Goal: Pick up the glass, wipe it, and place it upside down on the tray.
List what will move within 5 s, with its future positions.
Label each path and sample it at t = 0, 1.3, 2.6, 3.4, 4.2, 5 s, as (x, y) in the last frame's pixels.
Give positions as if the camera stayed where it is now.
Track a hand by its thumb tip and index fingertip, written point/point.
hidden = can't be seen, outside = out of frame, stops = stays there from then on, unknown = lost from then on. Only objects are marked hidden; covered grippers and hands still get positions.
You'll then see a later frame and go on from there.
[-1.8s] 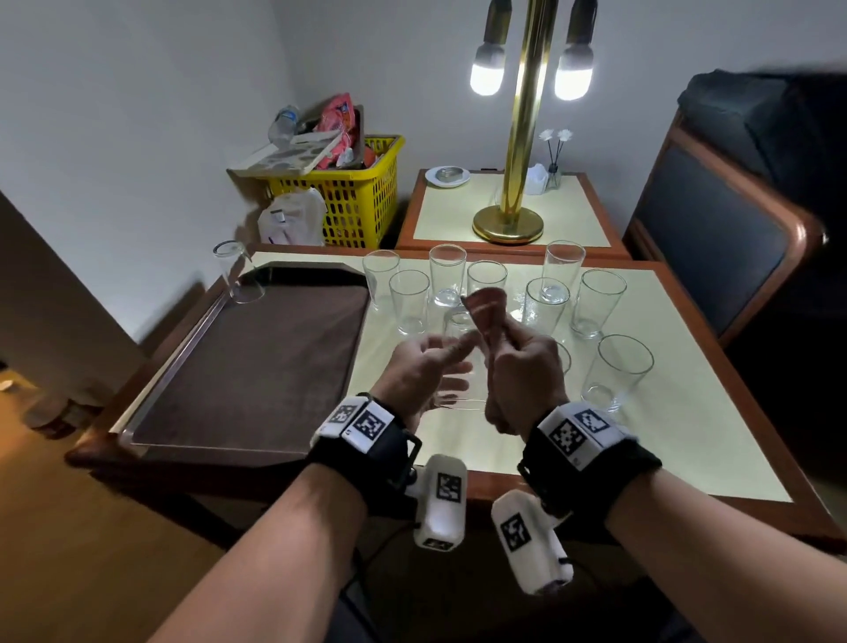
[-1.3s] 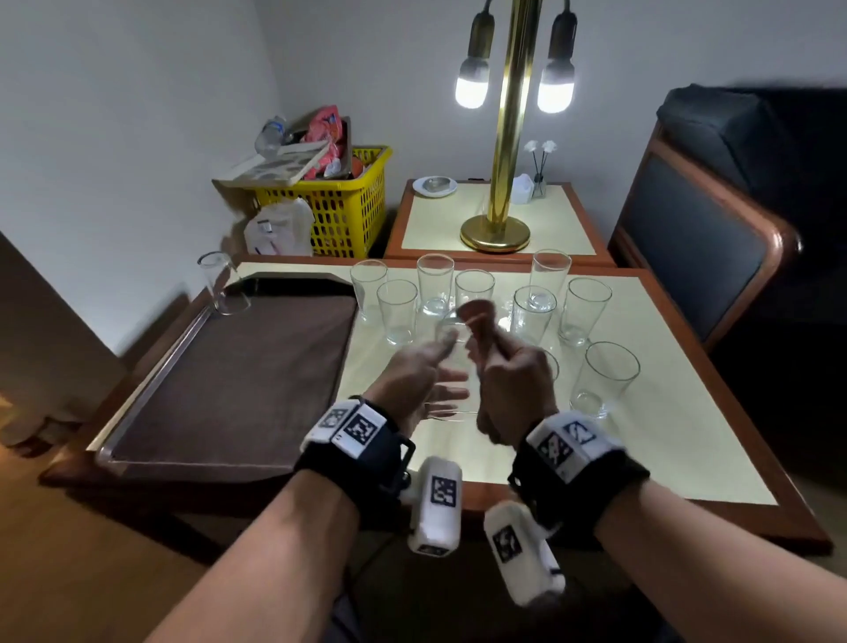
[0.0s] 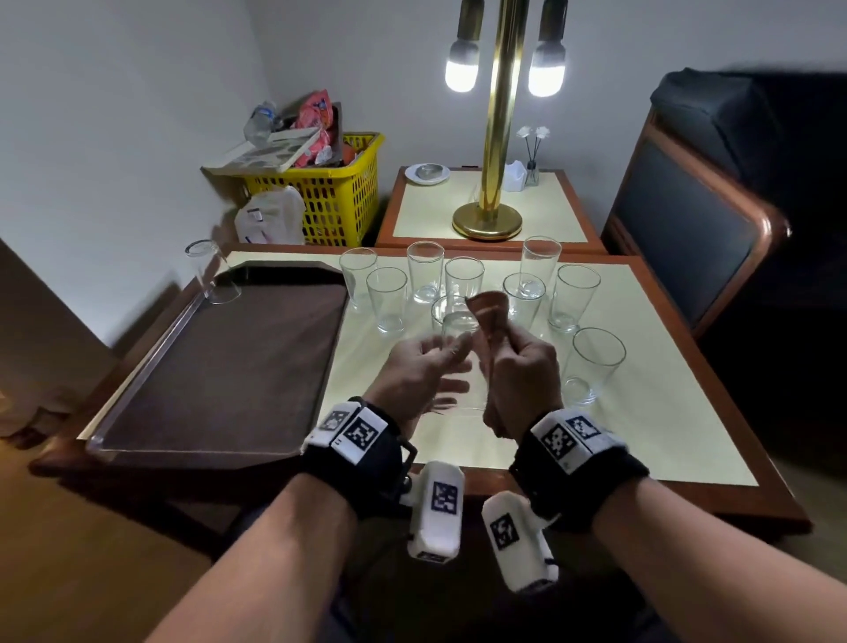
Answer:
clear drinking glass: (462, 366) (457, 366) (436, 369) (445, 360) (439, 368) (443, 368)
small pink cloth: (487, 314) (475, 309) (445, 327) (460, 336) (462, 362) (463, 352)
left hand: (468, 317)/(462, 347) (454, 314)/(456, 345) (424, 322)/(436, 347) (485, 370)/(454, 336) (469, 384)/(434, 341) (479, 379)/(452, 336)
right hand: (490, 325)/(472, 331) (476, 321)/(459, 317) (455, 343)/(439, 343) (481, 324)/(458, 322) (482, 350)/(464, 346) (485, 345)/(468, 342)

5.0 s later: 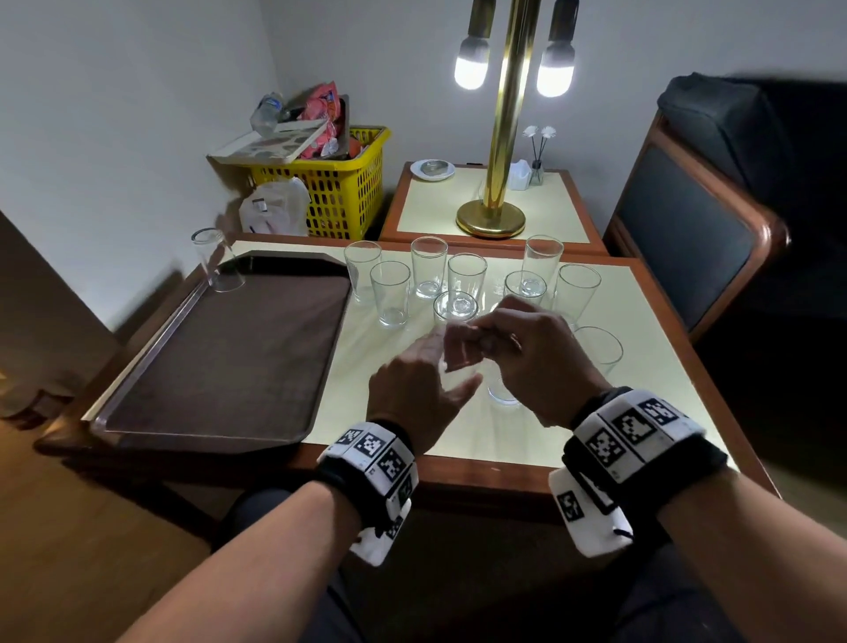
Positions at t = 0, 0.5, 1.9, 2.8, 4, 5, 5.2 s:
clear drinking glass: (443, 361) (399, 327) (441, 334) (422, 301) (416, 318) (396, 318) (384, 300)
small pink cloth: (463, 345) (486, 321) (442, 346) (409, 301) (407, 321) (388, 325) (376, 302)
left hand: (479, 373)/(453, 330) (390, 288)/(372, 306) (427, 295)/(408, 303) (428, 263)/(397, 278) (414, 281)/(390, 293) (384, 274)/(360, 284) (376, 262)/(351, 276)
right hand: (485, 339)/(468, 335) (513, 321)/(503, 304) (458, 373)/(402, 334) (430, 371)/(395, 309) (418, 380)/(390, 318) (412, 360)/(339, 320) (391, 360)/(360, 298)

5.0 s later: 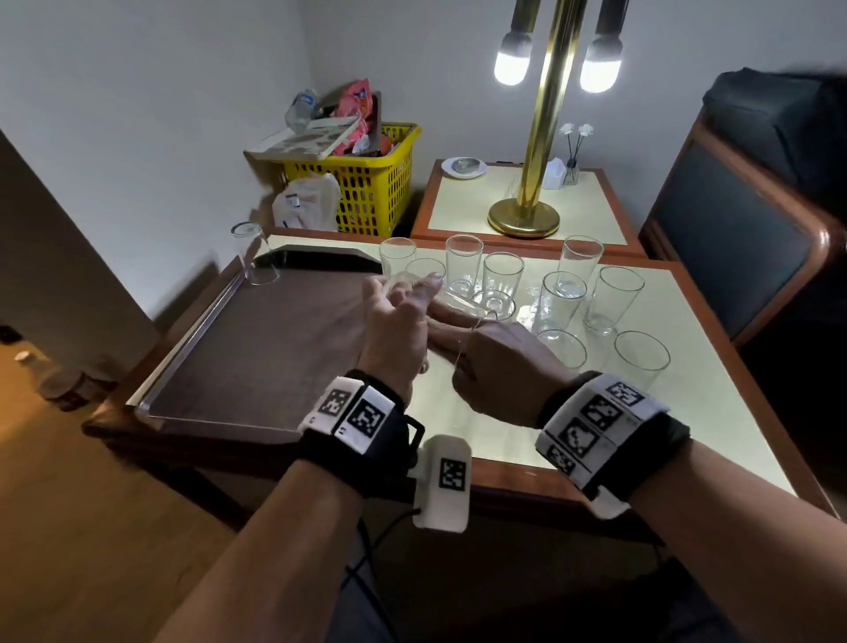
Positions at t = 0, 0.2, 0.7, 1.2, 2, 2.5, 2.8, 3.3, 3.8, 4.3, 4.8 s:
clear drinking glass: (439, 316) (429, 296) (413, 312) (390, 294) (362, 273) (376, 278) (366, 286) (361, 293) (319, 282) (345, 280) (296, 277)
small pink cloth: (434, 322) (422, 299) (403, 317) (385, 302) (360, 279) (362, 284) (359, 293) (351, 300) (318, 292) (338, 286) (325, 313)
left hand: (430, 270)/(403, 280) (425, 258)/(396, 271) (401, 271)/(387, 282) (389, 256)/(371, 275) (368, 249)/(348, 242) (358, 238)/(352, 260) (354, 254)/(351, 265) (353, 256)/(351, 272) (325, 258)/(327, 269) (339, 254)/(335, 269) (301, 243)/(277, 244)
right hand: (456, 358)/(386, 316) (435, 357)/(406, 294) (438, 346)/(370, 301) (411, 353)/(359, 285) (380, 341)/(344, 272) (397, 323)/(328, 272) (370, 349)/(341, 278) (383, 326)/(318, 287) (342, 333)/(294, 270) (353, 340)/(318, 280) (348, 336)/(328, 313)

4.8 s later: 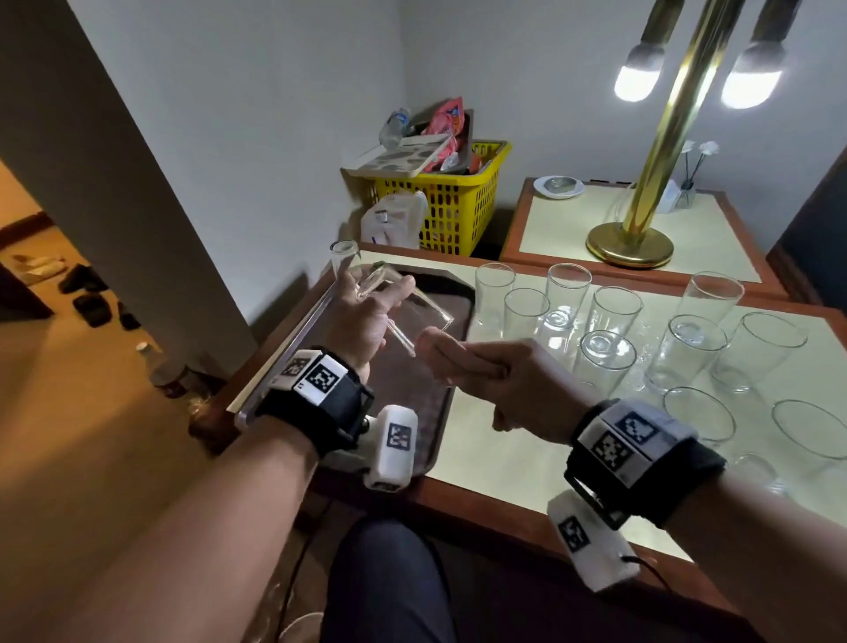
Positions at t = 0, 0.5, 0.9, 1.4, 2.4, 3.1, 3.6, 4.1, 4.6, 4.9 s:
clear drinking glass: (404, 308) (375, 326) (374, 316) (380, 278) (388, 279) stops
small pink cloth: (433, 350) (423, 398) (419, 404) (419, 406) (512, 446) (698, 517) (646, 375) (615, 372) (687, 363) (686, 378)
clear drinking glass: (683, 430) (683, 430) (683, 430) (683, 430) (683, 430) (675, 431) (602, 468) (592, 420) (639, 424) (642, 430)
left hand: (412, 273)/(384, 270) (391, 329)/(372, 294) (385, 316)/(363, 270) (405, 308)/(372, 256) (509, 326)/(490, 309) (712, 439)/(652, 395) (634, 483)/(593, 426) (555, 346)/(582, 385) (654, 389)/(626, 390) (666, 383)/(635, 396)
right hand: (455, 376)/(436, 349) (473, 405)/(416, 407) (477, 429)/(421, 413) (466, 433)/(422, 414) (539, 452)/(514, 457) (773, 579)/(692, 520) (706, 423)/(666, 371) (619, 400)/(602, 349) (694, 366)/(679, 334) (688, 376)/(669, 350)

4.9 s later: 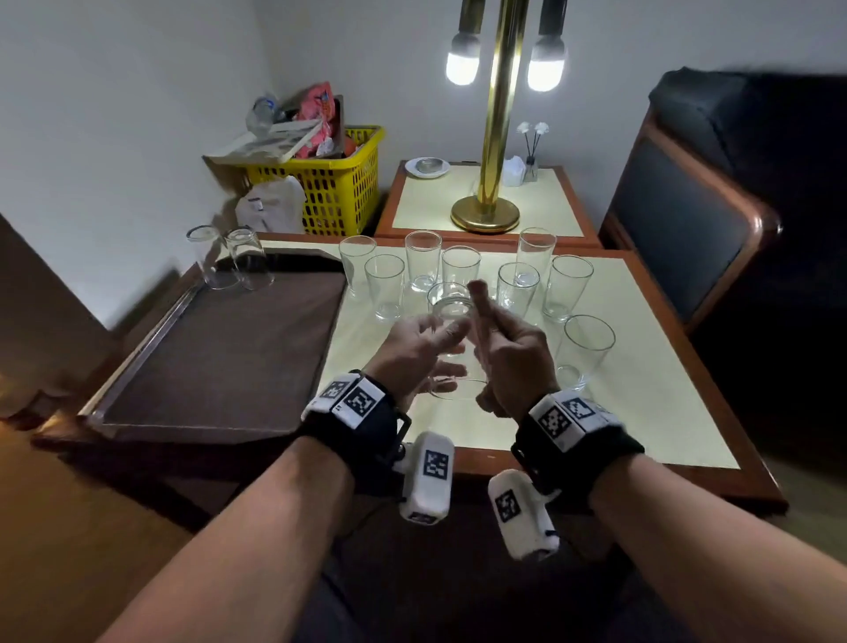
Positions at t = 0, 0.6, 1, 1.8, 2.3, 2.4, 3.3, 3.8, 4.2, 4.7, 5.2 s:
small pink cloth: (476, 300) (485, 298) (459, 306) (480, 294) (455, 318) (484, 307) (473, 308) (432, 315) (450, 296) (431, 309) (461, 293)
clear drinking glass: (453, 347) (462, 351) (436, 344) (454, 352) (434, 346) (463, 366) (452, 369) (422, 350) (438, 355) (418, 343) (442, 354)
left hand: (464, 306)/(457, 325) (462, 318)/(459, 338) (430, 292)/(438, 325) (457, 309)/(454, 341) (415, 290)/(443, 334) (465, 321)/(469, 353) (458, 328)/(456, 353) (398, 307)/(430, 336) (448, 328)/(439, 326) (393, 291)/(427, 319) (439, 302)/(442, 328)
right hand: (474, 296)/(466, 280) (487, 288)/(477, 282) (459, 307)/(451, 290) (479, 292)/(471, 279) (459, 311)/(450, 304) (484, 299)/(475, 295) (473, 310)/(468, 285) (440, 326)/(430, 288) (457, 309)/(446, 274) (439, 323)/(432, 282) (461, 306)/(456, 273)

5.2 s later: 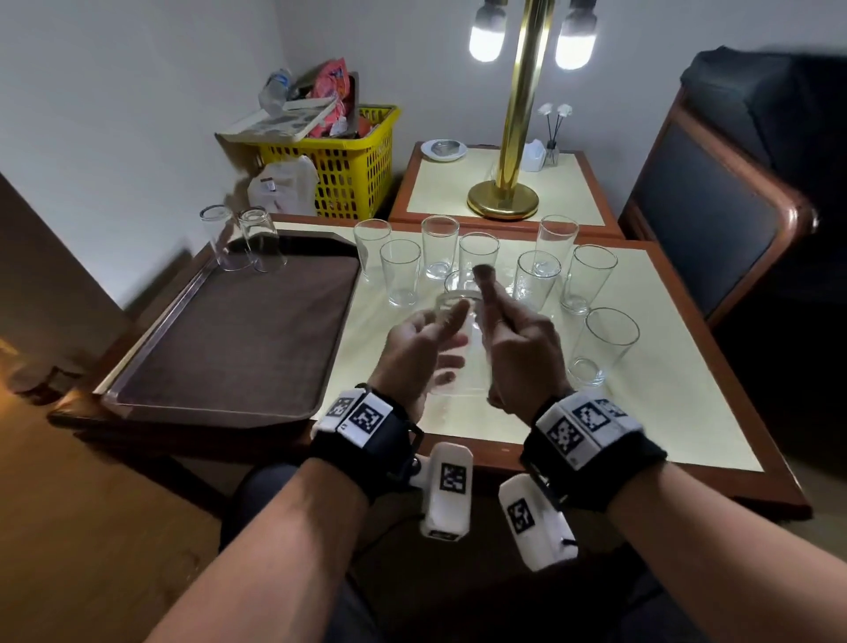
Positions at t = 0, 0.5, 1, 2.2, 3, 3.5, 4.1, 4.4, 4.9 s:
small pink cloth: (483, 282) (455, 304) (458, 307) (480, 308) (447, 329) (469, 319) (475, 309) (482, 309) (466, 309)
clear drinking glass: (459, 345) (442, 341) (441, 347) (452, 359) (433, 364) (449, 361) (452, 360) (458, 360) (451, 357)
left hand: (460, 291)/(461, 318) (429, 295)/(448, 332) (438, 298)/(449, 336) (458, 316)/(455, 335) (421, 310)/(439, 351) (436, 311)/(448, 349) (454, 313)/(449, 343) (468, 319)/(457, 341) (440, 314)/(454, 348)
right hand: (482, 296)/(478, 261) (462, 326)/(448, 282) (461, 322)/(456, 284) (475, 313)/(469, 294) (453, 335)/(447, 308) (466, 320)/(457, 308) (470, 316)/(464, 291) (480, 309)/(472, 293) (467, 316)/(465, 282)

